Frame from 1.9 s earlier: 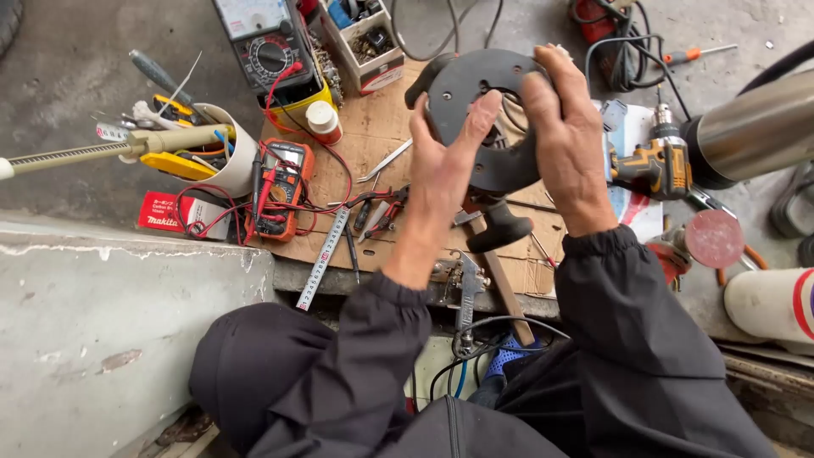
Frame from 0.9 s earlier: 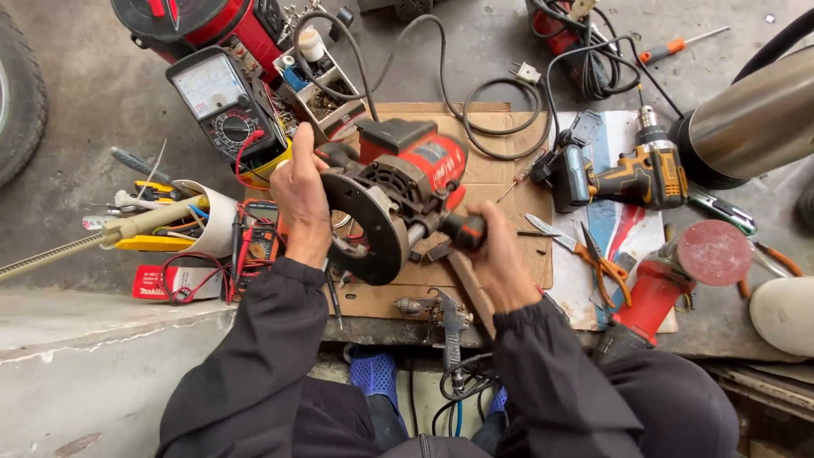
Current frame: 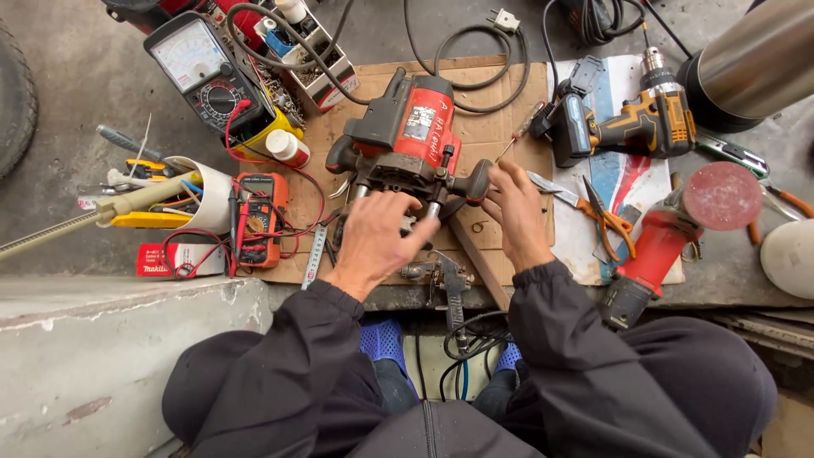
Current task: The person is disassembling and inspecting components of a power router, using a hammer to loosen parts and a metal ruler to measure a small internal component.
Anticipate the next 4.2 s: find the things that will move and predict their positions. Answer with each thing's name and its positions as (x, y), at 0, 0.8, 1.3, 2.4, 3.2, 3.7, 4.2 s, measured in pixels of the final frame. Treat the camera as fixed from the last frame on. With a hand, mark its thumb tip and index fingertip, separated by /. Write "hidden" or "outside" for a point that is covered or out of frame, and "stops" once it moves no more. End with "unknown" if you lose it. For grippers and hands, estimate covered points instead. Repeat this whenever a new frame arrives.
red router motor body: (410, 134) (411, 110) (415, 111) (416, 113) (414, 111) (414, 108) (414, 102)
round black router base with guide posts: (401, 226) (394, 203) (397, 205) (391, 204) (386, 202) stops
wooden-handled hammer: (481, 265) (494, 245) (472, 249) (474, 235) (471, 233) stops
left hand: (435, 220)/(418, 209) (421, 205)/(392, 181) (422, 207)/(393, 185) (411, 197)/(384, 178) stops
right hand: (488, 166)/(500, 161) (482, 253)/(485, 248) (458, 231)/(467, 226) (459, 223)/(461, 214) stops

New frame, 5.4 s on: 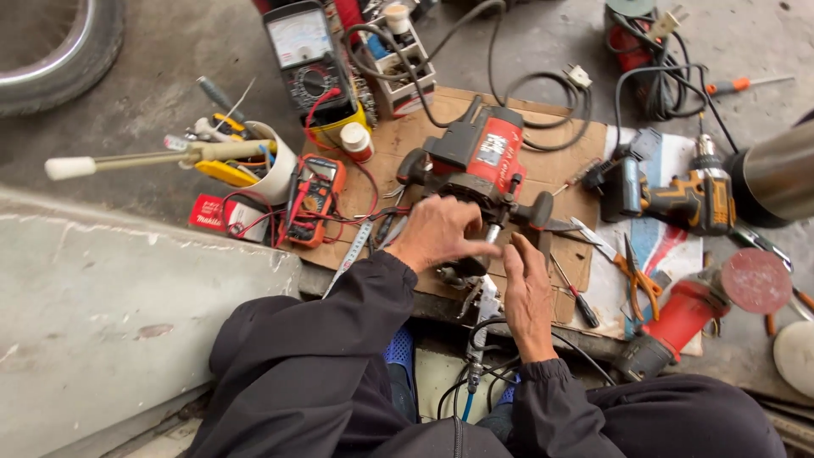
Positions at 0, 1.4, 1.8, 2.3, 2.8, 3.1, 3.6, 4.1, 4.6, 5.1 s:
red router motor body: (481, 155) (475, 146) (475, 149) (479, 152) (481, 157) (481, 157) (471, 160) (465, 140) (476, 156) (478, 160)
round black router base with guide posts: (458, 248) (444, 228) (443, 236) (443, 246) (448, 250) (448, 250) (441, 251) (497, 200) (508, 85) (499, 93)
left hand: (498, 256)/(469, 229) (420, 141)/(410, 162) (417, 203)/(405, 207) (409, 229)/(396, 235) (405, 223)/(398, 222) (397, 224)/(394, 222) (380, 217)/(416, 217) (416, 168)/(428, 157) (484, 64)/(490, 67) (435, 50)/(453, 87)
right hand: (508, 247)/(514, 234) (419, 233)/(435, 224) (433, 242)/(435, 224) (572, 212)/(567, 215) (567, 208)/(566, 214) (560, 189)/(566, 194) (528, 188)/(552, 190) (615, 220)/(596, 201) (693, 11)/(691, 70) (489, 69)/(525, 20)

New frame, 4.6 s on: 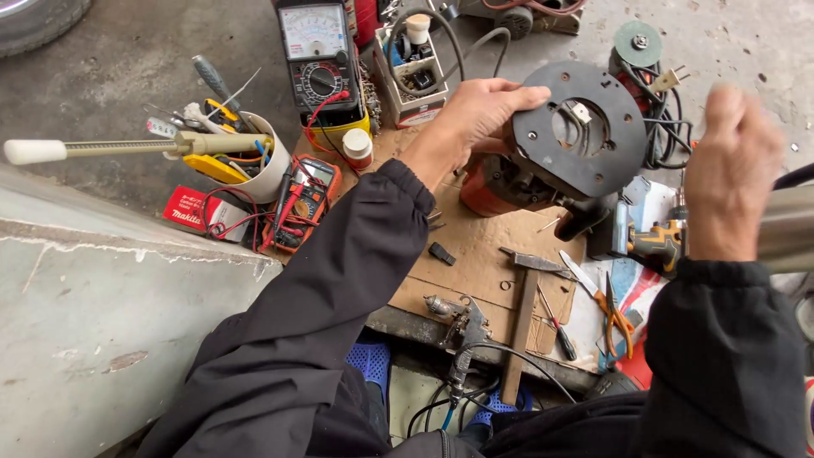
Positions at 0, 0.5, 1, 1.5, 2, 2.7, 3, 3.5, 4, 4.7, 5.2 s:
round black router base with guide posts: (579, 127) (560, 130) (545, 131) (555, 114) (548, 106) (547, 107) (548, 107) (549, 112) stops
left hand: (541, 98)/(533, 99) (496, 72)/(493, 110) (453, 174)/(465, 159) (459, 153)/(471, 161) (458, 156)/(459, 163) (449, 177)/(458, 161) (449, 183)/(459, 154) (452, 185)/(469, 155) (449, 179)/(470, 156) (451, 189)/(455, 163) (451, 187)/(462, 159)
right hand: (732, 95)/(718, 145) (539, 102)/(573, 61) (545, 75)/(580, 31) (511, 89)/(544, 45) (506, 87)/(536, 40) (503, 87)/(530, 41) (501, 87)/(528, 39) (501, 90)/(530, 43) (500, 89)/(528, 46) (500, 92)/(530, 45) (502, 94)/(534, 52)

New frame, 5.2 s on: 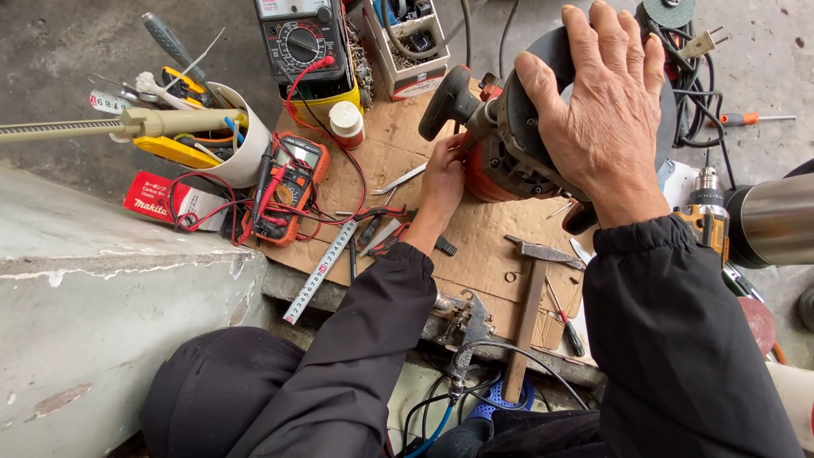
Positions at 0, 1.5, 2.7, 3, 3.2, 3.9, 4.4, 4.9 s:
left hand: (455, 168)/(467, 136) (465, 129)/(474, 135) (460, 132)/(476, 137) (452, 142)/(469, 139) (459, 144)/(474, 139) (457, 124)/(476, 137) (453, 133)/(470, 142) (455, 139)/(471, 140)

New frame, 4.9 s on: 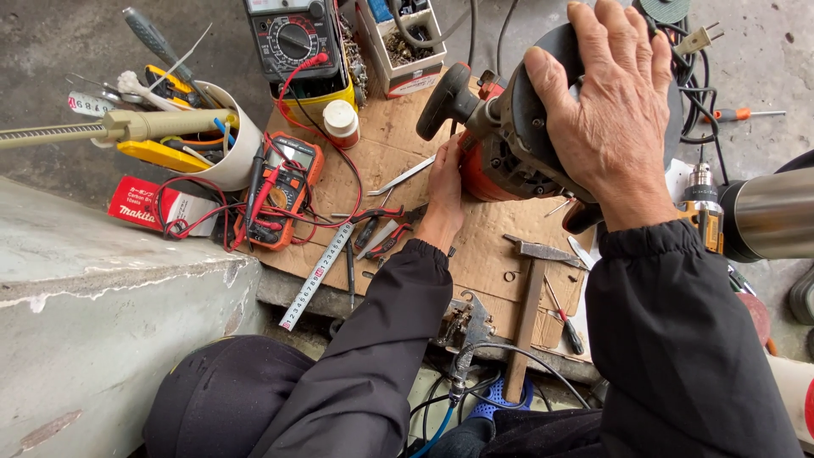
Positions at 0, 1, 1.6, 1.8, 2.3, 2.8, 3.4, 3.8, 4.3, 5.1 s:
red router motor body: (496, 165) (509, 173) (528, 181) (533, 186) (541, 183) (565, 195) (568, 203) (555, 203) (606, 239) (610, 232)
round black router base with guide posts: (595, 104) (603, 109) (601, 115) (602, 116) (606, 107) (598, 92) (588, 72) (579, 80) (658, 93) (689, 9)
wooden-handled hammer: (527, 318) (527, 318) (527, 318) (527, 318) (527, 318) (514, 301) (610, 297) (550, 311) (576, 312) (531, 298)
left hand: (453, 137)/(469, 138) (461, 128)/(482, 129) (494, 103)/(484, 122) (496, 103)/(486, 120) (494, 101)/(478, 124) (522, 63)/(483, 63) (546, 57)/(508, 33) (533, 56)/(507, 33) (600, 73)/(585, 36) outside
right hand: (532, 61)/(573, 3) (539, 60)/(581, 3) (678, 130)/(645, 141) (704, 119)/(660, 145) (719, 111)/(681, 122) (505, 279)/(523, 282) (604, 282)/(625, 278) (561, 261)/(553, 261) (597, 287)/(583, 275) (533, 304)/(537, 302)

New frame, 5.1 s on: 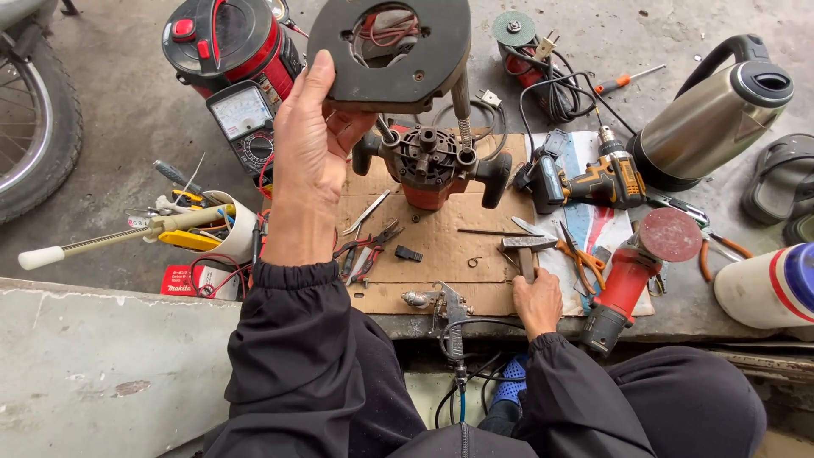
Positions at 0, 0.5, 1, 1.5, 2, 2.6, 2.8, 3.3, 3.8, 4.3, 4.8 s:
red router motor body: (430, 163) (430, 163) (430, 163) (435, 152) (432, 139) (429, 147) (430, 152) (430, 152) (434, 144) (432, 162) (432, 162)
round black router base with guide posts: (388, 45) (322, 28) (475, 43) (478, 59) (440, 90) (432, 88) (432, 88) (432, 88) (432, 88) hidden hidden
left hand: (319, 65)/(340, 57) (241, 70)/(271, 57) (409, 89)/(400, 44) (440, 125)/(415, 110) (444, 130)/(427, 113) (432, 143)/(434, 121) (432, 148)/(436, 124) (432, 148)/(439, 126) (435, 139)/(443, 124) (341, 267)/(345, 262) (369, 301)/(372, 286)
right hand: (521, 278)/(530, 278) (528, 269)/(541, 259) (527, 81)/(526, 34) (496, 79)/(506, 58) (461, 109)/(458, 92) (493, 161)/(486, 157) (468, 187)/(475, 174) (453, 201)/(469, 184) (495, 221)/(493, 213) (490, 255)/(491, 254) (480, 270)/(482, 261)

